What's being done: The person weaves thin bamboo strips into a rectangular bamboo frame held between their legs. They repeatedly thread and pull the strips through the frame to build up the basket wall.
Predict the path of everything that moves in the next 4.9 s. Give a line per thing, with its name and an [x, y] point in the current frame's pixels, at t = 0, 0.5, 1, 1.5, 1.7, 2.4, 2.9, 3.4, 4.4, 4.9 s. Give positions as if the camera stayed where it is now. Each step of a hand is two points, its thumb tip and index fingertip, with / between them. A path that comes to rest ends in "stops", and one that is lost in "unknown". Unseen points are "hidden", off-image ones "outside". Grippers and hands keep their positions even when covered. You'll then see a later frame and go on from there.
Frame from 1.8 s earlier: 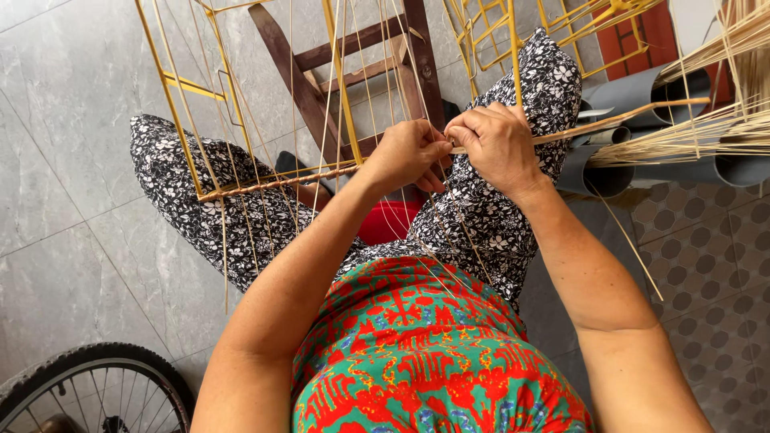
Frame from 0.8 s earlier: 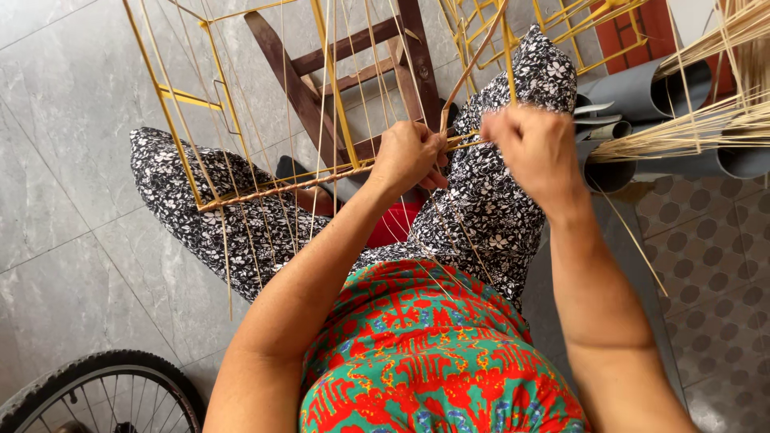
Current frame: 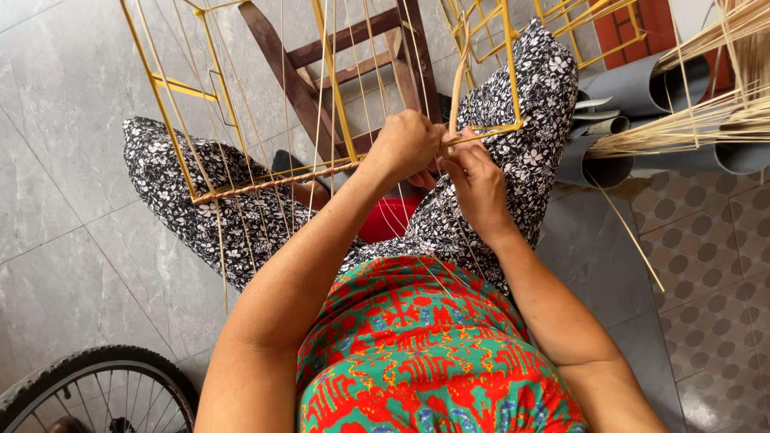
yellow rectangular basket frame: [327, 70] [326, 70] [328, 70] [327, 71] [326, 66] [318, 47] [320, 67] [321, 65] [326, 77] [324, 71]
flat tan binding strip: [458, 78] [511, 98] [455, 139] [506, 154] [512, 86] [478, 15] [463, 43] [448, 48] [437, 89] [445, 128]
thin bamboo stick: hidden hidden hidden hidden hidden outside outside [500, 51] [452, 160] [448, 153]
left hand: [442, 123]/[439, 151] [452, 138]/[442, 133] [443, 131]/[434, 128] [429, 137]/[429, 120] [446, 140]/[437, 129] [447, 129]/[447, 140] [449, 126]/[447, 133] [447, 126]/[444, 130] [443, 126]/[433, 123] [442, 128]/[449, 129]
right hand: [445, 161]/[444, 158] [526, 70]/[495, 80] [444, 150]/[445, 114] [519, 129]/[504, 150] [512, 60]/[489, 73] outside unknown

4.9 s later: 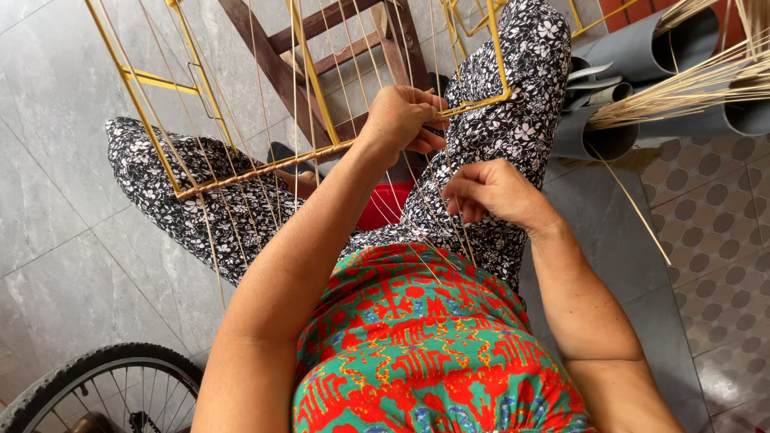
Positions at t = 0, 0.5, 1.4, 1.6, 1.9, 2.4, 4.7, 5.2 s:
yellow rectangular basket frame: [303, 53] [301, 50] [302, 45] [302, 47] [302, 47] [302, 45] [295, 28] [293, 35]
flat tan binding strip: [436, 106] [445, 115] [461, 38] [430, 79] [465, 138] [502, 80] outside [466, 2]
left hand: [432, 106]/[441, 107] [438, 98]/[441, 113] [450, 104]/[443, 110] [451, 105]/[444, 120] [435, 98]/[438, 98] [453, 127]/[461, 109] [459, 99]/[458, 109] [458, 102]/[457, 110]
right hand: [452, 176]/[446, 190] [439, 117]/[431, 127] [477, 124]/[469, 109] [466, 133]/[464, 102] [477, 128]/[471, 137] [505, 56]/[476, 58] unknown

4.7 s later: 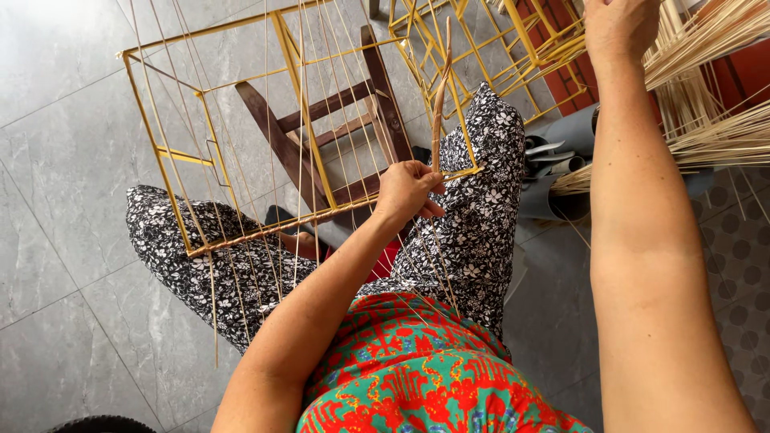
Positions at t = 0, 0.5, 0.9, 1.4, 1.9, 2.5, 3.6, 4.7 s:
yellow rectangular basket frame: [301, 118] [298, 123] [303, 130] [307, 131] [308, 139] [308, 135] stops
flat tan binding strip: [443, 87] [438, 101] [437, 114] [429, 120] [429, 139] [429, 133] [474, 221] [476, 205]
thin bamboo stick: hidden hidden hidden [444, 149] [441, 210] [444, 212] hidden hidden
left hand: [437, 173]/[437, 181] [436, 175]/[436, 181] [436, 173]/[433, 177] [437, 172]/[433, 177] [431, 174]/[430, 176] [428, 173]/[422, 171] [438, 171]/[441, 178] [437, 164]/[442, 166]

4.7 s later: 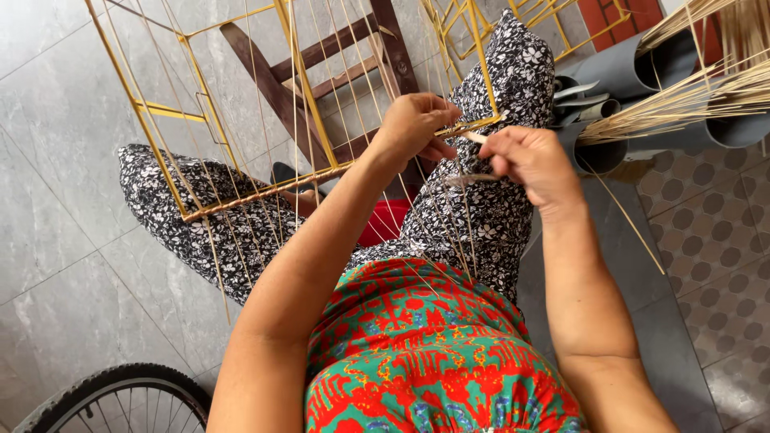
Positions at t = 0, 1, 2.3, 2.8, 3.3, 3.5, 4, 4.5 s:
flat tan binding strip: [491, 156] [468, 132] [493, 51] [485, 54] [471, 56] [473, 61] [464, 68] [457, 67]
thin bamboo stick: hidden hidden hidden hidden hidden [485, 37] [455, 151] [473, 160]
left hand: [448, 109]/[454, 111] [463, 132]/[460, 132] [477, 117]/[475, 125] [471, 118]/[471, 124] [469, 113]/[468, 119] [468, 113]/[467, 117] [461, 115]/[461, 115] [455, 113]/[455, 112]
right hand: [488, 134]/[481, 147] [466, 145]/[464, 132] outside unknown

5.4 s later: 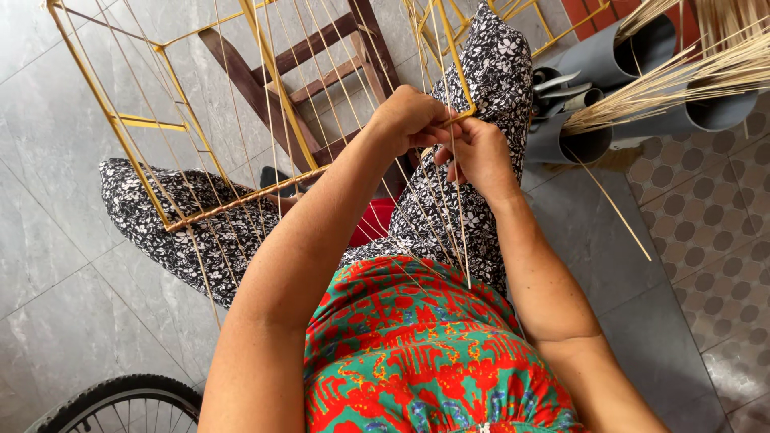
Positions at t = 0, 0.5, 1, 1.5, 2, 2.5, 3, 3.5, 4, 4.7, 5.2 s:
flat tan binding strip: [452, 127] [479, 133] [496, 108] [457, 143] [499, 104] [487, 98] [463, 141] [498, 117] [479, 83] [478, 74] [465, 140]
thin bamboo stick: [455, 162] [456, 154] [465, 150] [463, 157] [462, 153] hidden hidden hidden hidden hidden hidden
left hand: [450, 112]/[456, 118] [451, 102]/[453, 108] [463, 100]/[446, 93] [457, 125]/[444, 134] [446, 97]/[439, 80] [465, 123]/[463, 101] [467, 120]/[463, 112] [463, 111]/[457, 109] [466, 117]/[466, 96] [459, 114]/[464, 101] [465, 113]/[462, 105]
right hand: [439, 130]/[436, 133] [477, 129]/[480, 136] [487, 78]/[468, 90] [466, 144]/[469, 127] [512, 98]/[497, 110] [487, 76]/[471, 90] [472, 140]/[476, 132] [512, 113]/[507, 126] [476, 60]/[467, 74] [486, 69]/[474, 80] [465, 132]/[473, 126]

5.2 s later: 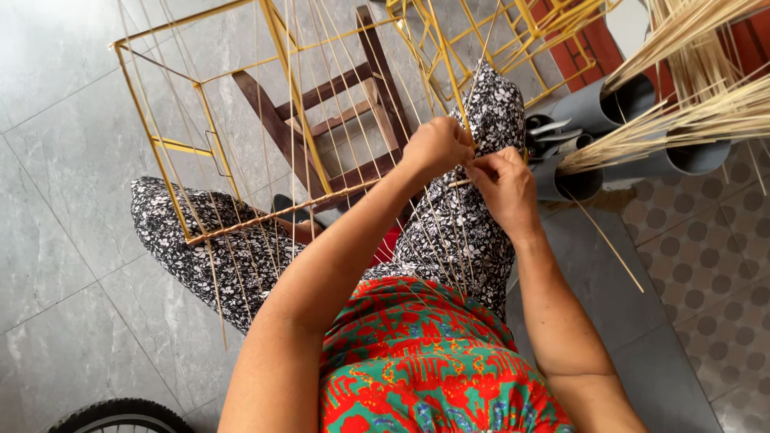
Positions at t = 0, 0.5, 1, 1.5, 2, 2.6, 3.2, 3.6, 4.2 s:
flat tan binding strip: [467, 178] [489, 143] [474, 141] [473, 144] [494, 149] [476, 150] hidden hidden hidden
left hand: [467, 153]/[464, 147] [470, 148]/[464, 143] [465, 141]/[463, 153] [470, 141]/[463, 148] [487, 146]/[482, 144] [481, 140]/[485, 125] [487, 142]/[482, 126] [489, 126]/[486, 116] [482, 116]/[488, 100]
right hand: [467, 170]/[475, 166] [501, 133]/[504, 146] [483, 119]/[472, 119] [481, 130]/[482, 119] [503, 152]/[504, 145] [478, 157]/[476, 150] [467, 136]/[474, 134] [471, 136]/[472, 137] [481, 129]/[472, 129]

